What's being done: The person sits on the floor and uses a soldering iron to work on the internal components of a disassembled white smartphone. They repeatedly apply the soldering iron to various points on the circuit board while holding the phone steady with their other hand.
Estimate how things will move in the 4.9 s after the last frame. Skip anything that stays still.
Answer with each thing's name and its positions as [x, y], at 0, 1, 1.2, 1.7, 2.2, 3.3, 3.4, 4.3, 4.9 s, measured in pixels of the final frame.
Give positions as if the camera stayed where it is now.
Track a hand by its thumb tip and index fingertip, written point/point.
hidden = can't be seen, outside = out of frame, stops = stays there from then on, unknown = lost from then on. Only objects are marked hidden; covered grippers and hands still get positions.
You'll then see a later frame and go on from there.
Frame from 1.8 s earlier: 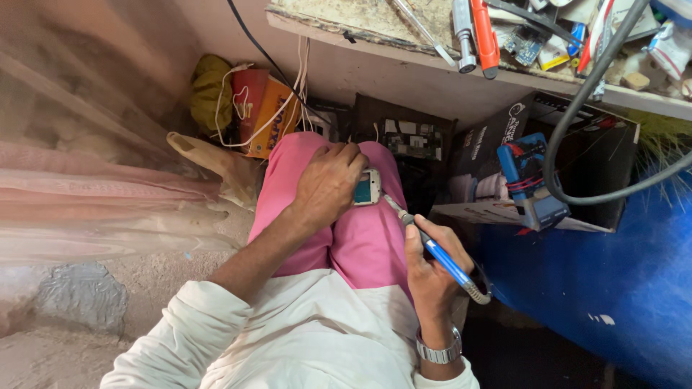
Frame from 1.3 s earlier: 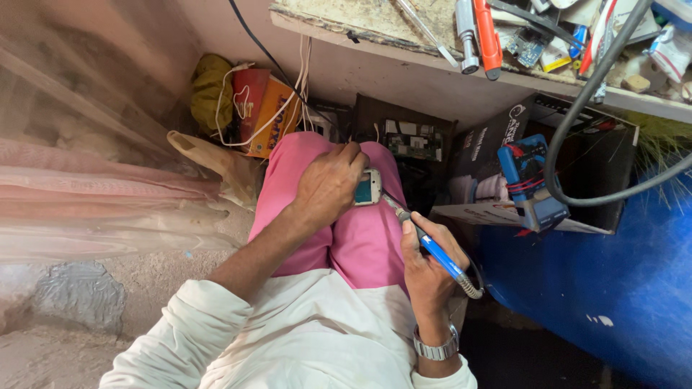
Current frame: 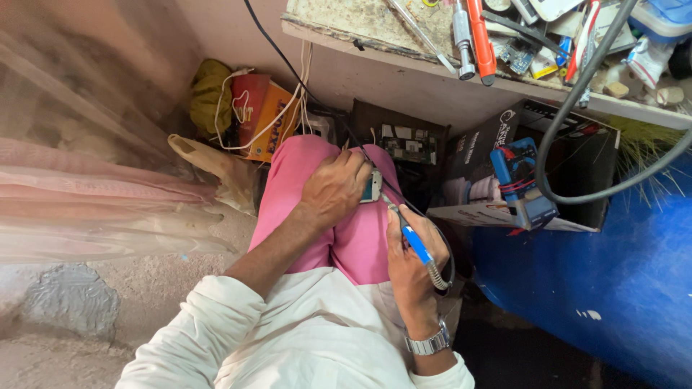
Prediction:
disassembled white smartphone: [368, 188] [366, 189] [367, 189] [367, 187] [367, 188] [369, 188] [366, 187] [342, 191] [345, 189]
left hand: [361, 178]/[362, 171] [362, 179]/[366, 166] [362, 180]/[367, 165] [365, 178]/[365, 169] [366, 177]/[365, 168] [366, 184]/[363, 171] [362, 182]/[359, 167] [350, 175]/[354, 169] [359, 163]/[361, 156]

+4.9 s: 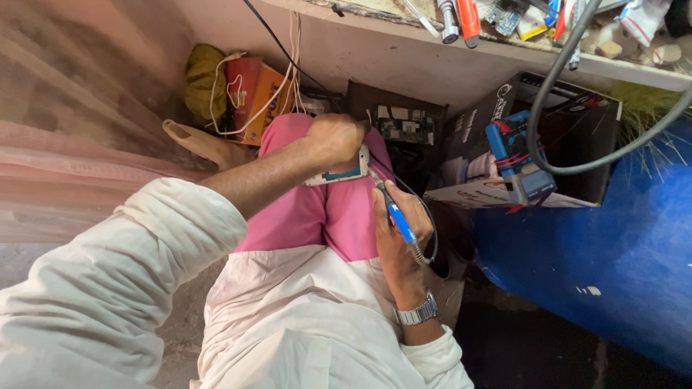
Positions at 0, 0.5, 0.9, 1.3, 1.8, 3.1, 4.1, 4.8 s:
disassembled white smartphone: [339, 170] [340, 172] [344, 172] [345, 171] [347, 170] [352, 168] stops

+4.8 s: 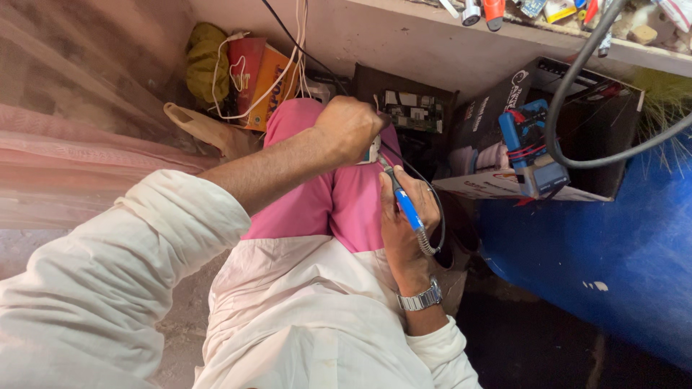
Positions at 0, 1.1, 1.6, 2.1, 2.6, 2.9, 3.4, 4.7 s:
blue-handled soldering iron: [401, 197] [463, 212] [454, 220] [436, 209] [429, 207] [427, 207] [424, 205] [416, 198]
disassembled white smartphone: [365, 155] [352, 153] [353, 149] [375, 140] [370, 135] stops
left hand: [358, 141]/[363, 136] [351, 139]/[367, 113] [362, 153]/[366, 121] [362, 130]/[363, 128] [360, 137]/[360, 112] [361, 139]/[360, 113] [365, 139]/[365, 114] [364, 134]/[374, 107]
right hand: [381, 175]/[393, 174] [440, 192]/[443, 184] [434, 199]/[437, 187] [417, 185]/[422, 175] [408, 181]/[414, 170] [405, 181]/[411, 170] [402, 179]/[409, 169] [398, 176]/[406, 167]

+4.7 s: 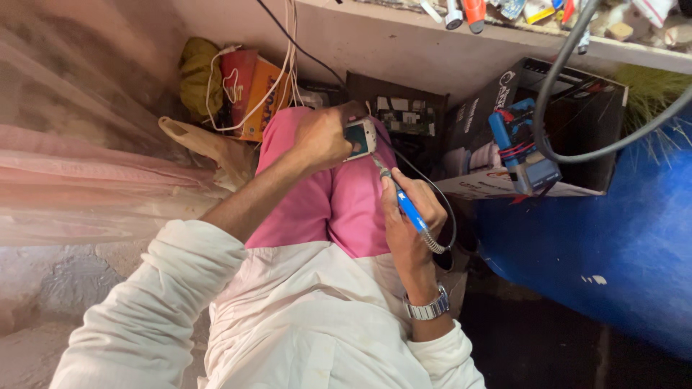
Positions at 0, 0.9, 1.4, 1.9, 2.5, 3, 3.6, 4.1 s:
blue-handled soldering iron: [404, 201] [333, 187] [329, 191] [335, 192] [371, 182] [390, 206] [393, 206] [387, 212]
disassembled white smartphone: [355, 142] [303, 190] [300, 198] [304, 194] [335, 178] stops
left hand: [353, 140]/[362, 115] [292, 180]/[279, 169] [295, 186]/[274, 166] [303, 181]/[289, 155] [331, 166]/[317, 133] [332, 161]/[323, 128] [332, 163]/[329, 129] [332, 163]/[335, 130]
right hand: [386, 180]/[394, 171] [311, 179]/[315, 164] [309, 187]/[313, 169] [315, 185]/[319, 168] [357, 171]/[362, 152] [373, 191]/[382, 175] [377, 191]/[383, 176] [372, 195]/[379, 181]

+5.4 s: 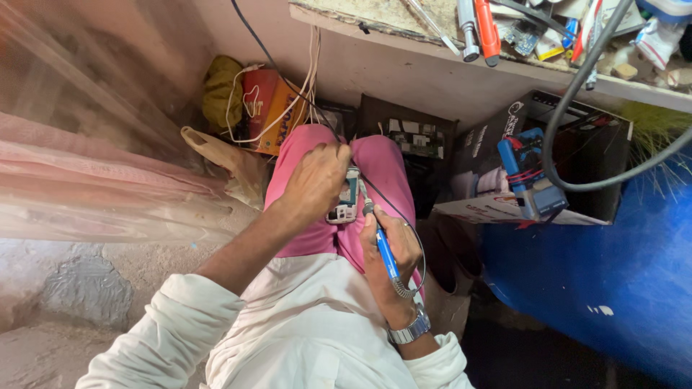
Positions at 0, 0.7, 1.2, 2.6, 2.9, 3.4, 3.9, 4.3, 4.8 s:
blue-handled soldering iron: [381, 237] [383, 241] [379, 240] [391, 241] [387, 243] [382, 248] [382, 248] [384, 248] [398, 245]
left hand: [343, 187]/[342, 159] [344, 189]/[342, 164] [344, 187]/[341, 166] [346, 188]/[349, 161] [344, 195]/[347, 167] [337, 191]/[337, 175] [339, 196]/[335, 178] stops
right hand: [370, 214]/[377, 209] [372, 217]/[379, 211] [369, 216]/[376, 213] [379, 217]/[385, 213] [375, 221]/[381, 215] [373, 226]/[379, 220] [370, 227]/[377, 226] [371, 225]/[377, 226] [384, 219]/[387, 219]

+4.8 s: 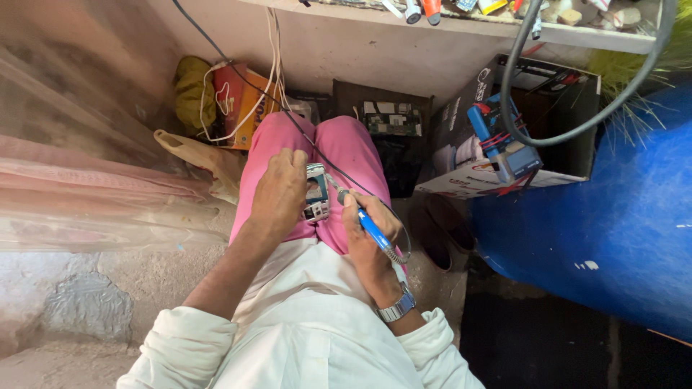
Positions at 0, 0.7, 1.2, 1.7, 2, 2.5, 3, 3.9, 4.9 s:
blue-handled soldering iron: [365, 221] [362, 223] [359, 225] [380, 222] [379, 227] [370, 228] [354, 236] [359, 233] [359, 233]
disassembled white smartphone: [315, 192] [317, 195] [317, 195] [317, 194] [318, 193] [318, 193] [318, 194] [318, 196] [326, 204]
left hand: [310, 186]/[301, 167] [313, 187]/[302, 169] [311, 185]/[300, 169] [310, 188]/[302, 168] [311, 184]/[303, 165] [311, 185]/[303, 166] [311, 185]/[304, 166] [312, 187]/[309, 158] [319, 176]/[324, 164]
right hand: [348, 197]/[352, 197] [346, 197]/[349, 198] [342, 199]/[346, 198] [362, 196]/[363, 200] [362, 201]/[364, 205] [351, 203]/[356, 202] [340, 210]/[345, 207] stops

